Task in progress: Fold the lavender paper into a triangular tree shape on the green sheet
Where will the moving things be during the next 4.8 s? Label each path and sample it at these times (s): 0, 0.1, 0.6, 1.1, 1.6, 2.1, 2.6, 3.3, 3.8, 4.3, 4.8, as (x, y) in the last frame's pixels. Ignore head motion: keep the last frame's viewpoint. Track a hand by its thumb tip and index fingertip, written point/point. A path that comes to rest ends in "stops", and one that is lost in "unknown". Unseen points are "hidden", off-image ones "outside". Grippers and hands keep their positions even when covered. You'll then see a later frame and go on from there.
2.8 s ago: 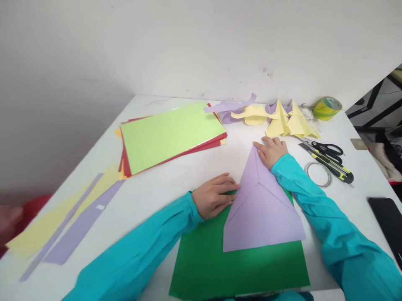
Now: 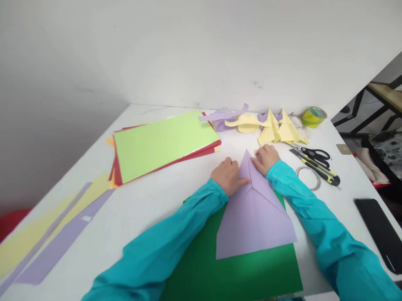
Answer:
left hand: (248, 180)/(235, 170) (249, 182)/(238, 168) (252, 184)/(249, 159) (252, 185)/(249, 152) (252, 187)/(249, 155) (248, 186)/(249, 155) stops
right hand: (251, 158)/(255, 153) (247, 163)/(256, 155) (248, 165)/(246, 159) (251, 164)/(247, 159) (252, 174)/(248, 173) (253, 180)/(246, 178) (252, 165)/(246, 163) (252, 178)/(247, 183) (249, 153)/(244, 150) (249, 156)/(245, 155) (251, 172)/(245, 170)

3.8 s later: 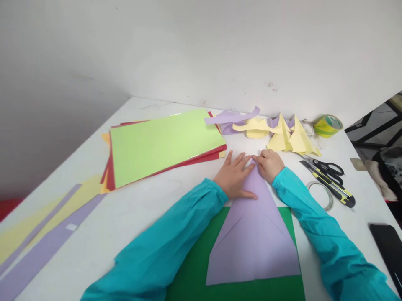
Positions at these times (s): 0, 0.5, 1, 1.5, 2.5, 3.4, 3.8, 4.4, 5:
lavender folded paper sheet: (254, 232) (254, 230) (254, 229) (253, 229) (254, 229) (253, 228) (252, 227) (250, 224) (249, 224)
right hand: (257, 161)/(251, 157) (257, 165)/(251, 163) (257, 183)/(251, 180) (256, 190)/(254, 193) (258, 164)/(253, 158) (263, 174)/(259, 174) (266, 180)/(262, 180) (267, 184)/(263, 186) (276, 191)/(268, 197)

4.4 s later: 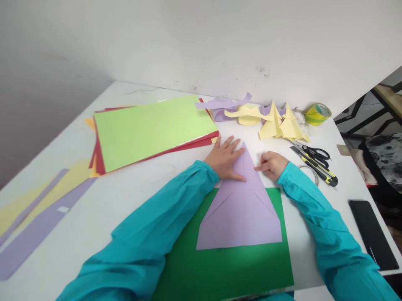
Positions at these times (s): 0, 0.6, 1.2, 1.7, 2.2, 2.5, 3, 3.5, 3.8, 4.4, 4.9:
right hand: (258, 169)/(255, 171) (267, 174)/(259, 181) (266, 184)/(263, 187) (259, 179)/(270, 179) (265, 195)/(273, 184) (270, 200)/(274, 187) (275, 209)/(269, 184) (275, 209)/(267, 185) (276, 213)/(268, 187) (250, 186)/(260, 178) (249, 187)/(257, 173)

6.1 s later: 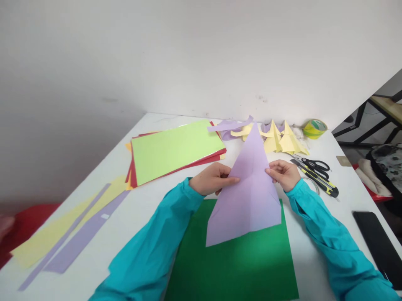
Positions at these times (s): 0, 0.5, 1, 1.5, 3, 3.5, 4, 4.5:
lavender folded paper sheet: (249, 194) (261, 179) (258, 192) (257, 176) (253, 198) (253, 196) (252, 179) (254, 166)
left hand: (243, 181)/(235, 188) (270, 213)/(270, 193) (246, 172)/(243, 176) (244, 171)/(240, 176) (241, 173)/(234, 179) (242, 174)/(233, 180) (236, 164)/(235, 160) (262, 191)/(259, 176)
right hand: (265, 170)/(268, 167) (261, 183)/(254, 172) (274, 167)/(264, 169) (270, 173)/(264, 173) (267, 171)/(269, 175) (266, 174)/(269, 176) (268, 168)/(272, 173) (254, 184)/(256, 178)

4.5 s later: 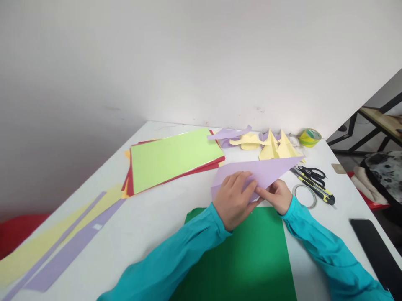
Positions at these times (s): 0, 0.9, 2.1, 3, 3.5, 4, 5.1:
lavender folded paper sheet: (252, 174) (253, 175) (244, 187) stops
left hand: (260, 198)/(257, 183) (232, 172)/(239, 174) (233, 208)/(235, 208) (233, 197)/(231, 200) (233, 195)/(232, 197) (229, 195)/(232, 199) (259, 230)/(252, 197)
right hand: (252, 192)/(254, 186) (269, 182)/(263, 179) (257, 206)/(255, 205) (256, 196)/(252, 192) (257, 194)/(253, 191) (256, 193)/(253, 189) (253, 194)/(252, 187)

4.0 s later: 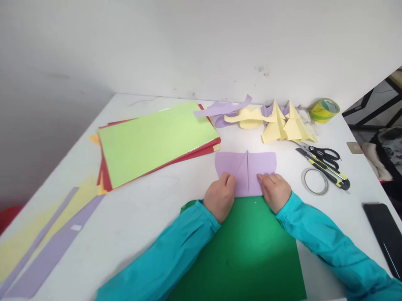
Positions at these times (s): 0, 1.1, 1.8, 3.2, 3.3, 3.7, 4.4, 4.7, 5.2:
left hand: (229, 183)/(232, 186) (264, 220)/(255, 184) (261, 222)/(252, 183) unknown
right hand: (260, 181)/(257, 175) (257, 181)/(255, 173) (256, 182)/(256, 172) (254, 191)/(259, 170) (253, 192)/(258, 170) (254, 192)/(258, 170) (261, 195)/(257, 170) (267, 196)/(260, 172) (256, 193)/(257, 168)

